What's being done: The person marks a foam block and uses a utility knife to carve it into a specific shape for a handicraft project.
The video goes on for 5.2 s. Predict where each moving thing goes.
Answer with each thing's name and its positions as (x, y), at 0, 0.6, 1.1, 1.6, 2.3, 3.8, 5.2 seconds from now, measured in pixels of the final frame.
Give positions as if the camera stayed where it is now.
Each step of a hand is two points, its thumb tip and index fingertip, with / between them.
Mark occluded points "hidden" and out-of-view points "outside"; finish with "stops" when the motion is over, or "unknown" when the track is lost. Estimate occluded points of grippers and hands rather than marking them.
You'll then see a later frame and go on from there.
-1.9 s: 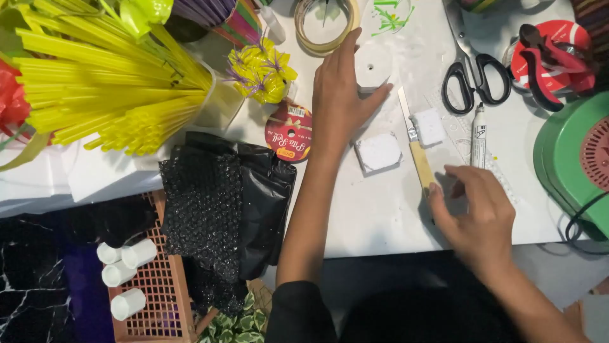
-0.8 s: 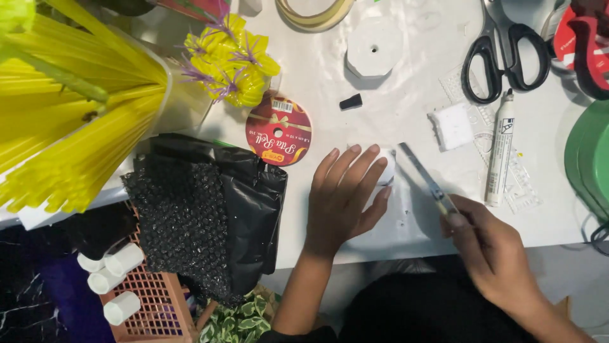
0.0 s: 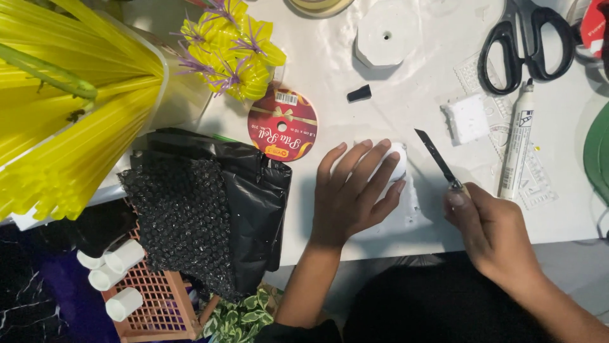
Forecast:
utility knife with cream handle: (454, 183) (432, 175) (419, 174) (421, 179) (415, 174) (426, 185) (415, 195)
right hand: (457, 195)/(452, 221) (442, 210)/(435, 164) (434, 225)/(420, 171) (438, 236)/(422, 178) (430, 233)/(414, 173) (443, 242)/(429, 189) (432, 248)/(424, 200)

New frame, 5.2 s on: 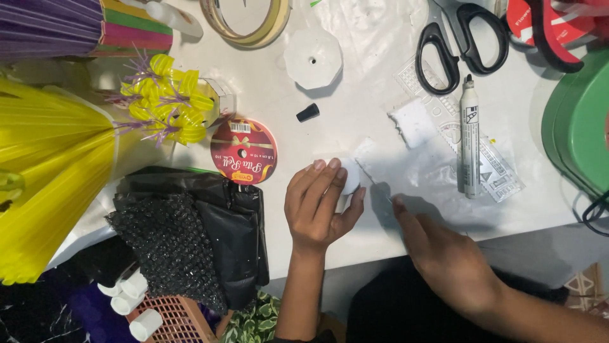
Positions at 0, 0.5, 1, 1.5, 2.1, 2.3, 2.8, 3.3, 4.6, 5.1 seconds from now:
utility knife with cream handle: (390, 198) (403, 187) (416, 187) (418, 186) (406, 201) (410, 201) (394, 203) (388, 203) (389, 203) (380, 193)
white foam block with marked outline: (337, 176) (334, 180) (336, 187) (334, 206) (337, 201) (347, 200) stops
crumbly white foam offcut: (366, 152) (376, 142) (376, 118) stops
left hand: (361, 187)/(344, 173) (362, 188)/(339, 174) (345, 199)/(333, 175) (360, 218)/(333, 174) (354, 212)/(343, 188) (379, 217)/(353, 186) (369, 216)/(364, 194) stops
right hand: (416, 248)/(399, 202) (411, 232)/(402, 202) (426, 226)/(424, 198) (423, 219)/(427, 180) (412, 236)/(414, 195) (416, 238)/(421, 196) (408, 239)/(397, 206) (408, 237)/(389, 207) (411, 241)/(391, 207) (402, 234)/(383, 200)

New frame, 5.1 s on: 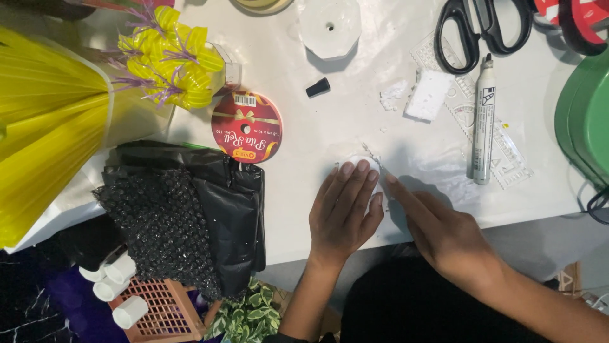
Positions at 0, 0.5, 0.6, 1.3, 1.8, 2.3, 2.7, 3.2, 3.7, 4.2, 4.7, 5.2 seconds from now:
utility knife with cream handle: (388, 176) (384, 174) (384, 174) (408, 198) (402, 194) (392, 180) (386, 178) (388, 180) (392, 187) (398, 195) (408, 199) (437, 162)
white foam block with marked outline: (357, 178) (357, 177) (357, 179) (357, 178) (355, 177) (355, 177) (355, 177) (355, 178) (355, 178) (356, 178) (355, 178) (351, 190)
left hand: (379, 195)/(375, 174) (379, 191)/(373, 173) (377, 195)/(373, 174) (377, 194)/(373, 173) (378, 194)/(373, 175) (376, 193)/(372, 174) (377, 190)/(370, 173) (374, 190)/(370, 171) (375, 190)/(370, 172) (374, 188)/(370, 172) (381, 191)/(372, 174) (368, 202)/(343, 183)
right hand: (409, 218)/(392, 182) (414, 238)/(384, 178) (419, 238)/(385, 180) (423, 234)/(412, 202) (419, 234)/(407, 201) (420, 220)/(397, 188) (424, 225)/(389, 184) (425, 228)/(391, 184) (425, 235)/(395, 192) (419, 245)/(400, 196) (425, 240)/(415, 203) (434, 200)/(430, 186)

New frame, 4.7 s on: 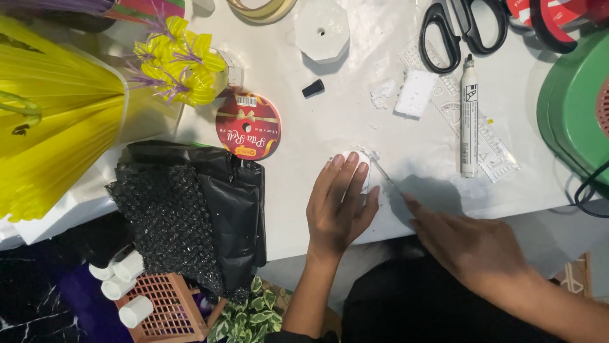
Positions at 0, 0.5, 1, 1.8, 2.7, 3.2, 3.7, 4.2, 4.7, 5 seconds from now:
utility knife with cream handle: (402, 194) (427, 156) (407, 161) (408, 155) (415, 131) (437, 129) (420, 132) (414, 121) (389, 180) (396, 181)
white foam block with marked outline: (349, 172) (345, 182) (350, 188) (344, 189) (340, 183) (322, 180) (326, 160) (332, 161) (330, 169) (338, 179)
white foam wedge offcut: hidden (370, 173) (381, 178) (383, 168) (377, 148) (399, 143) (397, 140) (395, 137) stops
left hand: (374, 185)/(364, 167) (361, 194)/(336, 174) (364, 201)/(343, 176) (343, 206)/(335, 170) (340, 197)/(329, 167) (335, 192)/(306, 169) (375, 180)/(321, 153) (355, 173)/(332, 142) (359, 175)/(335, 146) (366, 180)/(327, 147)
right hand: (419, 234)/(408, 198) (424, 192)/(421, 179) (384, 189)/(386, 167) (380, 183)/(379, 154) (387, 142)/(380, 141) (405, 137)/(401, 128) (405, 148)/(398, 123) (411, 147)/(410, 116) (396, 206)/(386, 174) (404, 202)/(386, 181)

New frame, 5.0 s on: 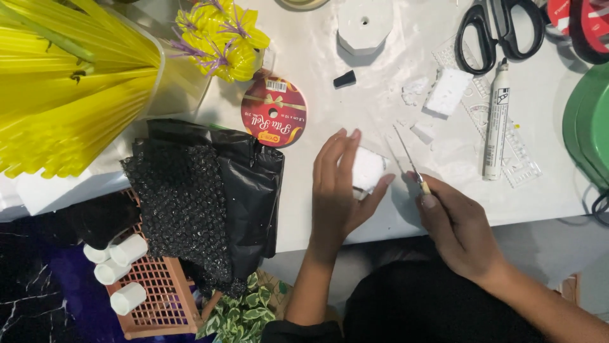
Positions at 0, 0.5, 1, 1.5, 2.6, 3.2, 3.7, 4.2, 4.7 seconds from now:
utility knife with cream handle: (419, 177) (465, 130) (452, 134) (413, 172) (408, 179) (403, 174) (398, 171) (399, 168) (406, 143)
white foam block with marked outline: (364, 170) (392, 166) (379, 148) (369, 149) (370, 157) (368, 159) (358, 155) (360, 157) (351, 152)
left hand: (392, 173)/(357, 136) (423, 195)/(368, 131) (386, 153)/(385, 126) (380, 150)/(377, 127) (380, 158)/(373, 133) (379, 168)/(367, 140) (369, 160)/(359, 133) (373, 166)/(362, 136) (364, 158)/(350, 131)
right hand: (427, 198)/(408, 178) (410, 180)/(439, 140) (460, 156)/(444, 125) (427, 192)/(412, 179) (425, 203)/(419, 181) (417, 194)/(411, 175) (414, 187)/(402, 183) (413, 185)/(406, 166) (420, 158)/(416, 180)

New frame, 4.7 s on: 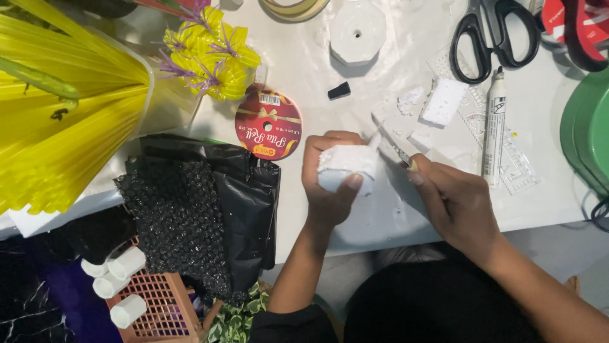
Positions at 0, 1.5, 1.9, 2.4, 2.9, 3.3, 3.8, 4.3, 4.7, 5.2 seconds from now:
utility knife with cream handle: (402, 155) (451, 122) (461, 116) (490, 124) (502, 125) (407, 177) (401, 177) (402, 180) (402, 175) (399, 163)
white foam block with marked outline: (346, 169) (353, 156) (347, 156) (350, 155) (360, 154) (352, 157) (357, 157) (357, 158) (363, 160) (365, 159)
thin white foam sliver: (374, 142) hidden hidden (421, 144) (431, 137) stops
left hand: (359, 176)/(344, 146) (351, 152)/(347, 120) (341, 146)/(349, 113) (341, 147)/(340, 113) (350, 152)/(351, 118) (361, 153)/(348, 119) (366, 157)/(352, 121) (364, 160)/(352, 124) (369, 167)/(359, 128) (373, 172)/(359, 132)
right hand: (416, 171)/(413, 192) (421, 142)/(432, 128) (437, 135)/(450, 127) (450, 137)/(465, 140) (462, 138)/(460, 125) (417, 198)/(401, 189) (414, 199)/(394, 187) (414, 204)/(397, 190) (413, 199)/(396, 187) (412, 181)/(388, 161)

